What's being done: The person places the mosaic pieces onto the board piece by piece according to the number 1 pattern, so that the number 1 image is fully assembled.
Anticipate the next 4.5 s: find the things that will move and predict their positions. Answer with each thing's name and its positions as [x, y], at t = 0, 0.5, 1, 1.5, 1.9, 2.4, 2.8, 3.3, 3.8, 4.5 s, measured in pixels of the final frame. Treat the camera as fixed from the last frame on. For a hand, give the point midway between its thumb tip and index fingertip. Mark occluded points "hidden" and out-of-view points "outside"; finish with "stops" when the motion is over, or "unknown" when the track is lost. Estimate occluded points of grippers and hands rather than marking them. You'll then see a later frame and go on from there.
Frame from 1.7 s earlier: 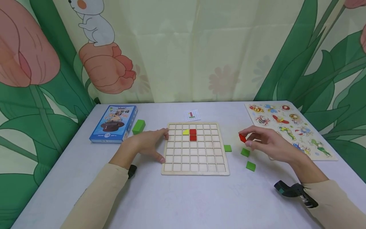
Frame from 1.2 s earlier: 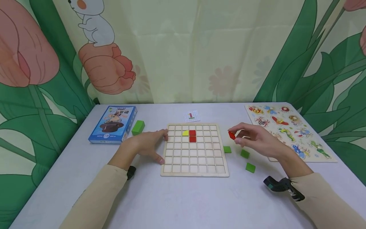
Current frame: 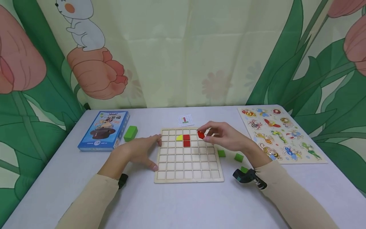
red square mosaic tile: [201, 134] [192, 137] [187, 144] [187, 147] [188, 150] stops
right hand: [203, 137] [194, 139] [189, 146] [188, 149] [188, 150] [188, 150] [189, 151] [197, 150] [212, 148] [221, 151]

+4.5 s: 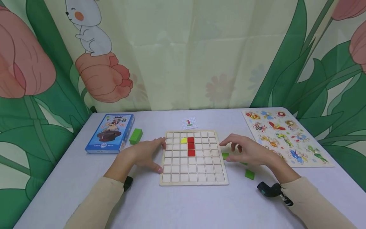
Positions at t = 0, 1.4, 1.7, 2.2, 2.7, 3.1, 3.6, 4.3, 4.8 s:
green square mosaic tile: [225, 156] [228, 156] [227, 151] [223, 144] [216, 140] [205, 140] [193, 143] [186, 153] [184, 157]
right hand: [225, 154] [229, 157] [229, 150] [225, 144] [218, 141] [208, 142] [194, 144] [187, 154] [185, 159]

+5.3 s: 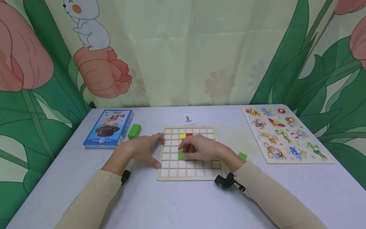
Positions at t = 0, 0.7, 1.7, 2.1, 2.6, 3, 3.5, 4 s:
right hand: [183, 156] [188, 152] [204, 151] [218, 150] [227, 152] [235, 153] [240, 155] [242, 155]

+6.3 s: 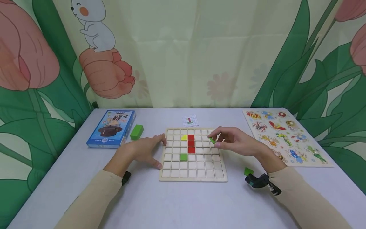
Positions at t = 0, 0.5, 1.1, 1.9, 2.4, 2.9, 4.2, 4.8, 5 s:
green square mosaic tile: [212, 141] [202, 141] [196, 146] [191, 155] stops
right hand: [214, 143] [203, 144] [197, 148] [192, 156] [193, 158] [196, 155] [222, 158] [231, 157] [233, 158]

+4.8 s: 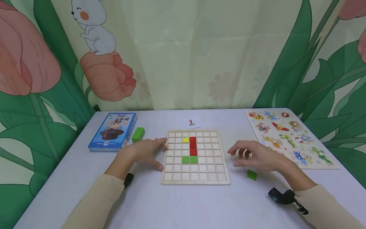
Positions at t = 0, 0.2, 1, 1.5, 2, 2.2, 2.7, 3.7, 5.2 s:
green square mosaic tile: [252, 175] [252, 175] [252, 175] [252, 175] [248, 167] [245, 159] [238, 151] [217, 150] [202, 159]
right hand: [233, 160] [236, 160] [247, 171] [252, 176] [247, 167] [245, 162] [240, 152] [218, 152] [202, 160]

